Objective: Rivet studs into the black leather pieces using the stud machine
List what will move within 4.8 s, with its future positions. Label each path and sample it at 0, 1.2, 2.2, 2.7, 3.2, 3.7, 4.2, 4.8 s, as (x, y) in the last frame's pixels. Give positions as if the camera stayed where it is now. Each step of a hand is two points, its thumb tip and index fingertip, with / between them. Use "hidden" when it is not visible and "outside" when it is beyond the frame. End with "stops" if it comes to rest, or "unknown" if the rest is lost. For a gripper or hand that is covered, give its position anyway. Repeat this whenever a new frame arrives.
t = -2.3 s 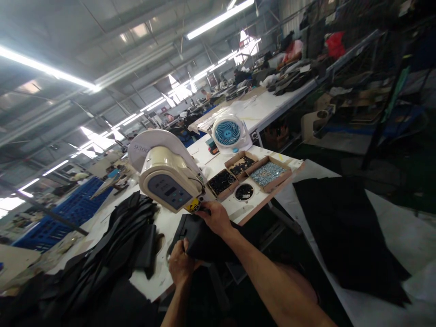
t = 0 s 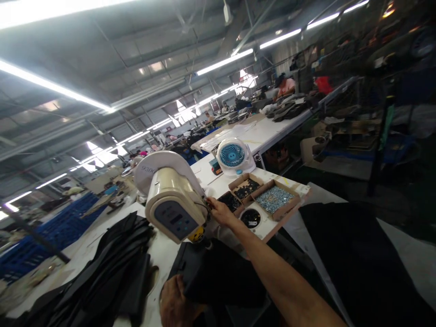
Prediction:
right hand: (212, 212)/(204, 200) (246, 237)/(241, 236) stops

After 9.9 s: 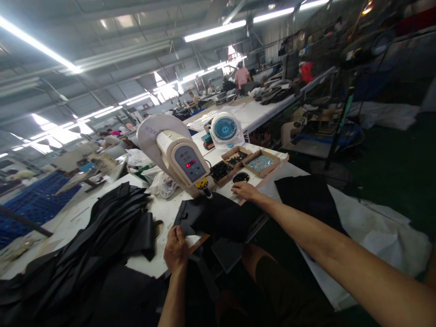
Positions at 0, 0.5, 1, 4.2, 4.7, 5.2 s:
left hand: (178, 228)/(179, 228) (198, 215)/(199, 224) (200, 219)/(200, 223) stops
right hand: (233, 189)/(233, 191) (223, 197)/(226, 198) (223, 196)/(225, 198) (224, 187)/(227, 197) stops

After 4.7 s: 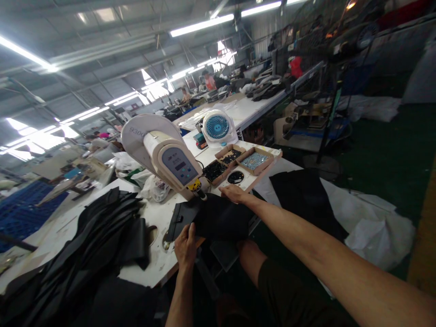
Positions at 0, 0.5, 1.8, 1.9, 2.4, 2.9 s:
right hand: (219, 187)/(222, 198) (219, 187)/(222, 198) (218, 189)/(221, 198) (216, 191)/(220, 197) (213, 195)/(213, 193) (199, 199)/(199, 195)

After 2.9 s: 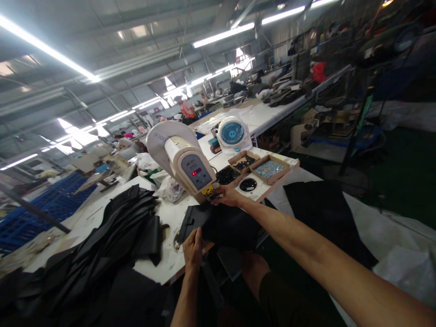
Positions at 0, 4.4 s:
right hand: (212, 203)/(211, 199) (197, 196)/(198, 192)

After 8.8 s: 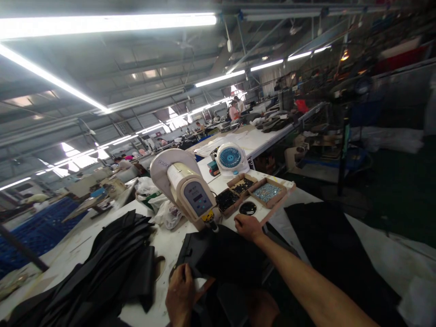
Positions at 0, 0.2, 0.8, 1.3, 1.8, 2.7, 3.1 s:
right hand: (237, 222)/(237, 224) (237, 222)/(237, 224) (237, 222)/(237, 224) (237, 223)/(236, 223) (236, 223)/(235, 223) (235, 246)/(233, 234) (239, 251)/(233, 234)

